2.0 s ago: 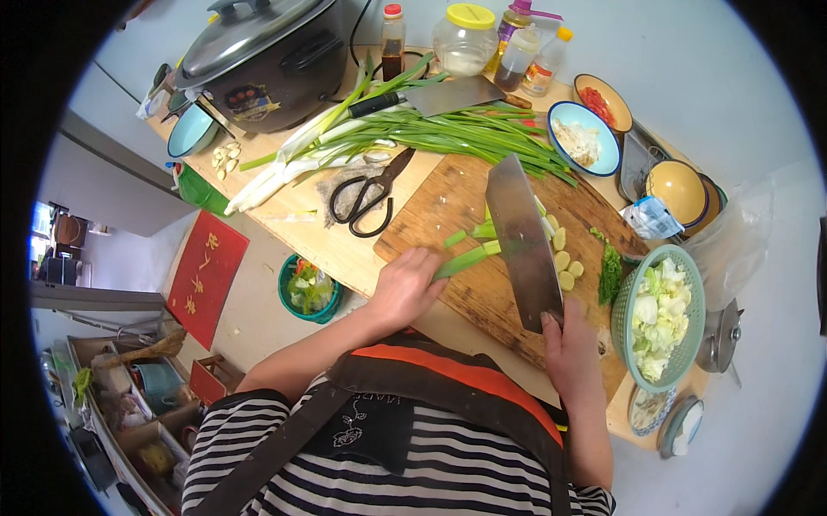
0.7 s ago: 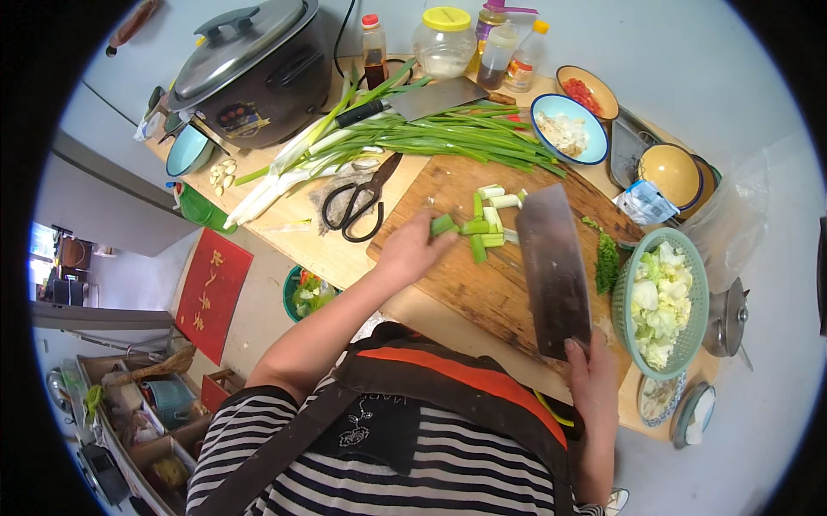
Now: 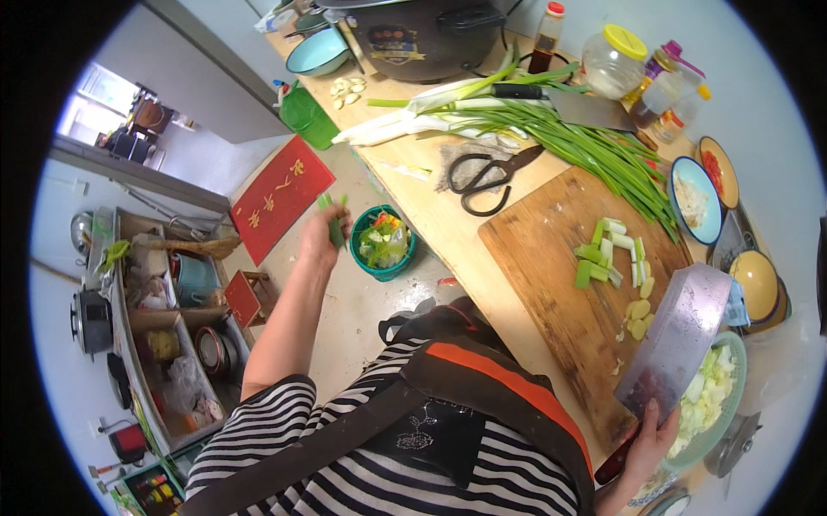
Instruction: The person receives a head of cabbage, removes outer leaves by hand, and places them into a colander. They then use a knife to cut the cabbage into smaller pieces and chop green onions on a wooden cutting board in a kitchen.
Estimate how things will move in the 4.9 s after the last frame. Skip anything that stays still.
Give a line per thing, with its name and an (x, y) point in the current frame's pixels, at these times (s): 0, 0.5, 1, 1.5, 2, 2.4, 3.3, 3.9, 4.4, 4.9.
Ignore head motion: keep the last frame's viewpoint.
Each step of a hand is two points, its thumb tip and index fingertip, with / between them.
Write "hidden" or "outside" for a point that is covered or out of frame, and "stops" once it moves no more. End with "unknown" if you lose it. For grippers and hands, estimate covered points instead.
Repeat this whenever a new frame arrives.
cleaver with dark red handle: (672, 348) (666, 361) (640, 336) (653, 297) (655, 308) (639, 344) (634, 362) (632, 369) stops
pile of chopped green onion pieces: (607, 253) (607, 253) (626, 261) (610, 256) (607, 228) stops
pile of ginger slices: (640, 310) (640, 310) (640, 310) (625, 275) (614, 250) stops
pale chunk of cabbage leaves: (697, 383) (697, 383) (697, 383) (697, 383) (697, 383) (697, 383) (705, 352) (729, 356) (732, 367) (721, 374)
left hand: (338, 204)/(342, 205) (500, 241)/(501, 197) (601, 286)/(609, 235) (601, 338)/(619, 325) (589, 296)/(603, 288) (578, 306)/(588, 302) (701, 355)/(708, 344) (721, 357)/(729, 344) (715, 374)/(740, 361) (710, 380)/(730, 371)
right hand: (655, 399)/(659, 393) (636, 417)/(643, 412) (606, 391)/(618, 387) (628, 358)/(639, 353) (626, 373)/(640, 362) (609, 404)/(626, 395) (624, 399)/(639, 398) (713, 380)/(729, 374) (718, 381)/(733, 377) (715, 387)/(724, 382)

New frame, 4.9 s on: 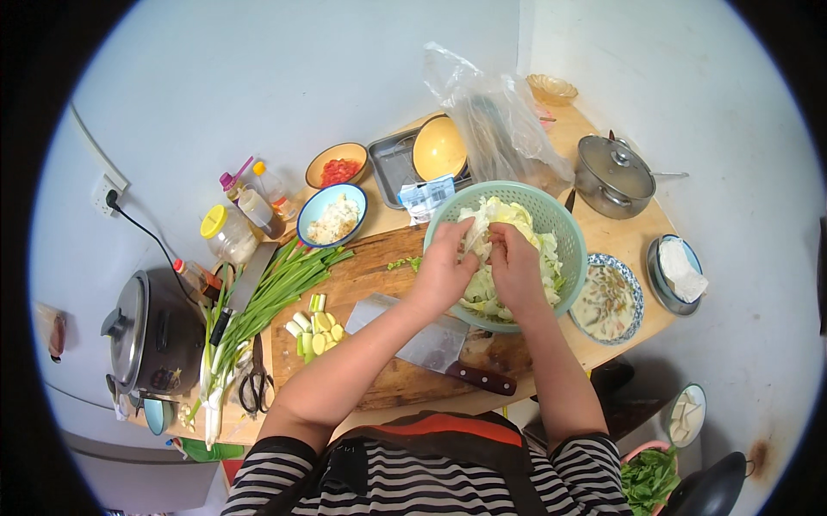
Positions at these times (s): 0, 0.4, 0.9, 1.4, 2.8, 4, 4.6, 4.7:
pale chunk of cabbage leaves: (477, 233) (470, 229) (475, 227) (478, 229) (500, 233) (492, 229) (479, 232) (478, 232)
left hand: (471, 254)/(473, 222) (468, 233)/(477, 225) (463, 243)/(467, 221) (462, 235)/(465, 220) (473, 235)/(477, 229) (478, 244)/(488, 219) (478, 233)/(481, 215) (482, 238)/(482, 218)
right hand: (487, 244)/(491, 227) (474, 246)/(485, 224) (479, 248)/(486, 226) (480, 243)/(482, 233) (517, 250)/(516, 233) (497, 240)/(506, 217) (490, 247)/(492, 224) (493, 247)/(492, 224)

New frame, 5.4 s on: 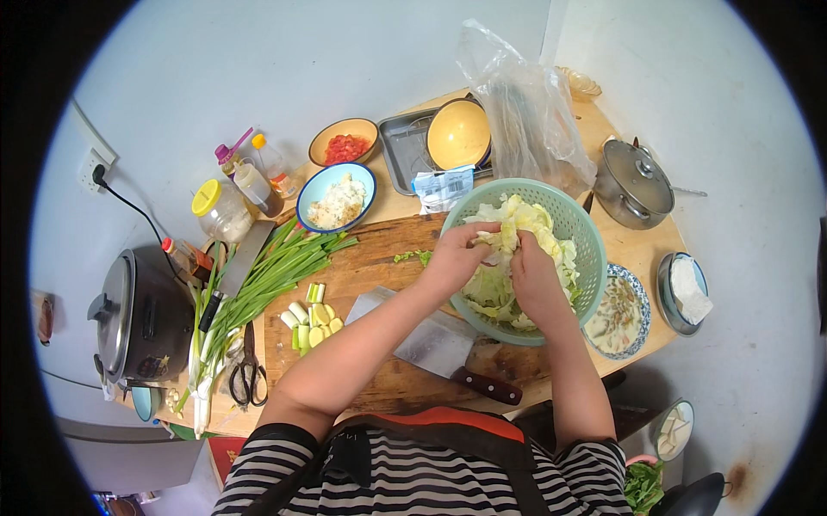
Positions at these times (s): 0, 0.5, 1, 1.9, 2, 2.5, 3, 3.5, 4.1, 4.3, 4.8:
pale chunk of cabbage leaves: (505, 237) (500, 242) (480, 238) (493, 233) (493, 234) hidden hidden hidden hidden hidden hidden
left hand: (496, 248)/(502, 228) (503, 258)/(506, 232) (484, 239)/(487, 220) (495, 251)/(500, 208) (492, 256)/(504, 213) (484, 256)/(496, 221) (347, 432)/(343, 411) outside outside outside outside
right hand: (515, 251)/(514, 232) (516, 251)/(514, 233) (542, 238)/(544, 223) (506, 249)/(504, 237) (504, 249)/(503, 238) (541, 223)/(540, 215) (490, 270)/(486, 259) (283, 482)/(277, 480) (252, 501)/(248, 499) (235, 496)/(236, 493) (196, 512)/(197, 510)

